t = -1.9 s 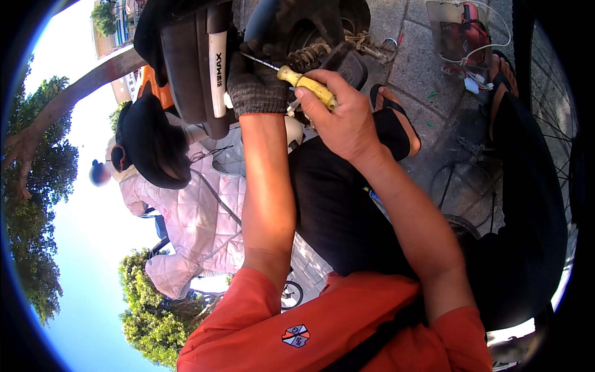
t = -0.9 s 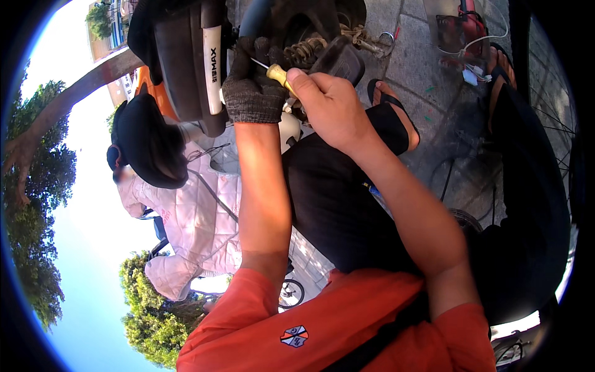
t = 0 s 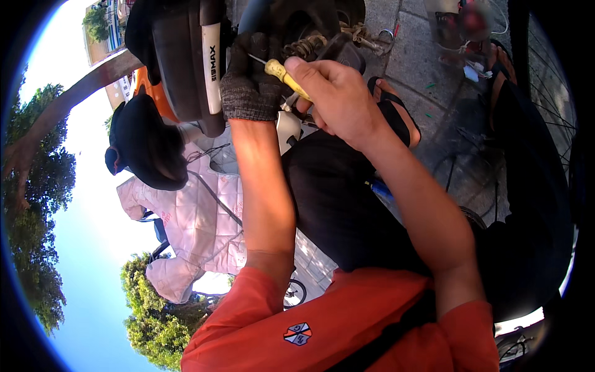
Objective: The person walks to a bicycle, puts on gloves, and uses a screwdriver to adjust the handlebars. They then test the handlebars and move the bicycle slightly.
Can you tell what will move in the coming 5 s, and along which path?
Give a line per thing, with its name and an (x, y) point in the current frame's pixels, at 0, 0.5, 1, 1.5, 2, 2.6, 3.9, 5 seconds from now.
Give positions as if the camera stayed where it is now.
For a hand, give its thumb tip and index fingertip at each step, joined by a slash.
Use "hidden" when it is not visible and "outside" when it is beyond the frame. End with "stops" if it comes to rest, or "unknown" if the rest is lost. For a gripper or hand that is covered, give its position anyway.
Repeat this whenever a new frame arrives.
left hand: (232, 47)/(241, 36) (242, 48)/(252, 40) (242, 48)/(256, 45) (244, 48)/(255, 42) (249, 45)/(256, 40) (243, 41)/(255, 39) (246, 44)/(260, 38) (201, 44)/(210, 29)
right hand: (302, 74)/(311, 66) (300, 74)/(301, 87) (298, 64)/(296, 89) (295, 76)/(302, 73) (303, 75)/(312, 66) (308, 70)/(308, 65) (311, 61)/(301, 78) (285, 73)/(295, 62)

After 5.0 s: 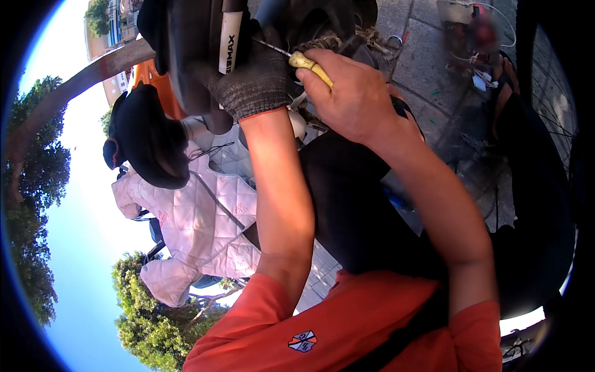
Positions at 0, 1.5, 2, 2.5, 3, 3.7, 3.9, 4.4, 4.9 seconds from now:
yellow-handled screwdriver: (299, 60) (295, 61) (314, 42) (304, 42) (306, 42) (309, 37) stops
left hand: (216, 36)/(226, 21) (210, 30)/(221, 12) (251, 19)/(265, 5) (245, 24)/(258, 12) (249, 28)/(260, 17) (232, 50)/(233, 46) (99, 61)/(105, 54) outside outside
right hand: (304, 71)/(314, 61) (302, 64)/(297, 78) (324, 51)/(323, 50) (312, 49)/(313, 46) (316, 50)/(314, 49) (321, 48)/(318, 41) stops

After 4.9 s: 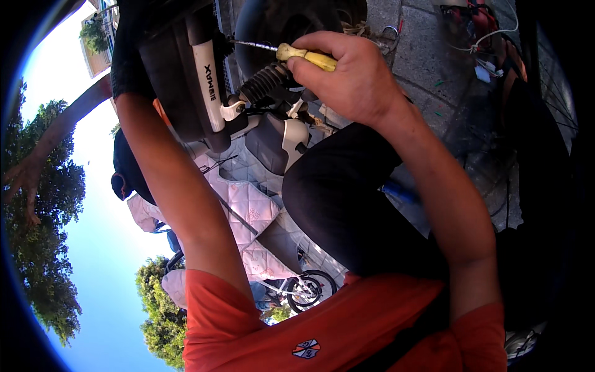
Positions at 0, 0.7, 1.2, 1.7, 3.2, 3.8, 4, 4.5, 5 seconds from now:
yellow-handled screwdriver: (287, 53) (282, 53) (281, 53) (283, 51) (353, 18) (380, 36) (387, 36) (414, 41) (475, 33)
left hand: (164, 25)/(168, 20) (169, 28)/(173, 21) (174, 22)/(180, 14) (172, 24)/(179, 15) (229, 46)/(231, 39) (255, 50)/(260, 46) (235, 50)/(243, 42) (239, 52)/(247, 45) (319, 29)/(334, 24)
right hand: (299, 66)/(297, 52) (298, 67)/(295, 49) (292, 58)/(300, 60) (288, 60)/(302, 60) (360, 36)/(369, 37) (392, 51)/(400, 54) (396, 52)/(405, 53) (424, 56)/(428, 55) (472, 42)/(483, 42)

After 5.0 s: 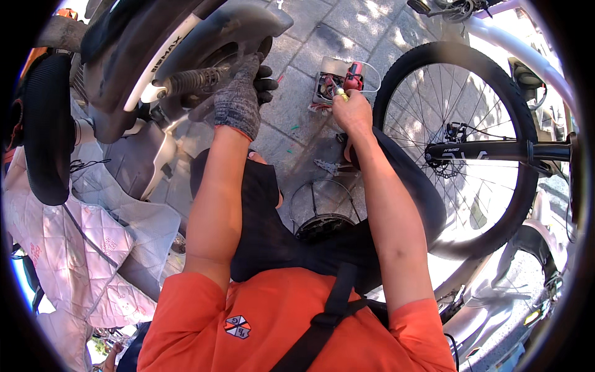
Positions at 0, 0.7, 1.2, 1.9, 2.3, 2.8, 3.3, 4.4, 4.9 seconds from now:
yellow-handled screwdriver: (340, 93) hidden hidden hidden hidden (333, 123) stops
pale pink mountain bicycle: (530, 121) (530, 121) (530, 121) (530, 121) (530, 121) (530, 121) (530, 121) hidden (534, 49)
left hand: (253, 59)/(260, 60) (291, 61)/(287, 61) (202, 87)/(198, 79) (183, 135)/(185, 121) (145, 197)/(152, 179) (159, 195)/(155, 184) (168, 170)/(180, 169) unknown
right hand: (340, 96)/(347, 98) (332, 165)/(331, 140) (313, 151)/(315, 137) (265, 218)/(257, 195) (262, 241)/(254, 225) (240, 194)/(227, 190) (230, 222)/(235, 210) (504, 286)/(489, 273) unknown

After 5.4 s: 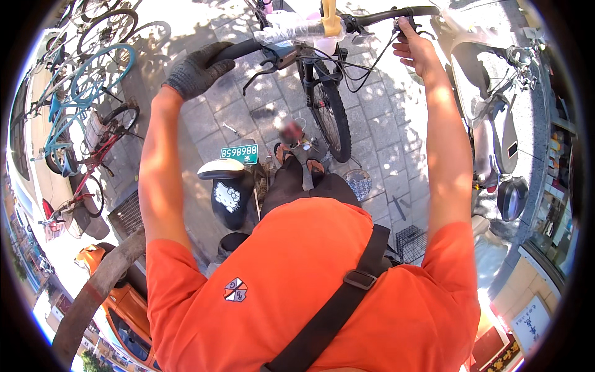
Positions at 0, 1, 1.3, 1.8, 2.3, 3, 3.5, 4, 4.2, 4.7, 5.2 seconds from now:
pale pink mountain bicycle: (302, 42) outside outside outside outside outside hidden hidden hidden hidden hidden
left hand: (228, 66)/(226, 47) outside outside outside outside unknown
right hand: (400, 21)/(397, 39) outside outside unknown

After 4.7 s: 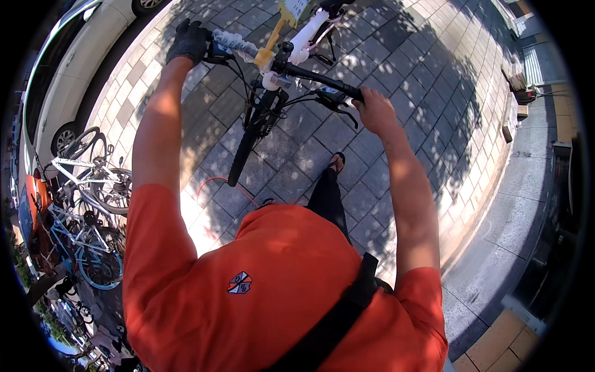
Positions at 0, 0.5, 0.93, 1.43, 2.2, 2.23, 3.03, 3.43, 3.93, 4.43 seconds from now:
pale pink mountain bicycle: (290, 60) outside outside outside outside outside hidden hidden hidden hidden
left hand: (197, 33)/(202, 28) outside outside (359, 167)/(362, 175) (326, 178)/(324, 180) (324, 182)/(322, 183) (291, 249)/(295, 247) (258, 259)/(260, 254) (188, 325)/(189, 322) (207, 336)/(210, 331)
right hand: (358, 99)/(364, 89) (378, 34)/(381, 28) outside outside outside outside (150, 158)/(148, 186) (123, 296)/(131, 312) outside outside

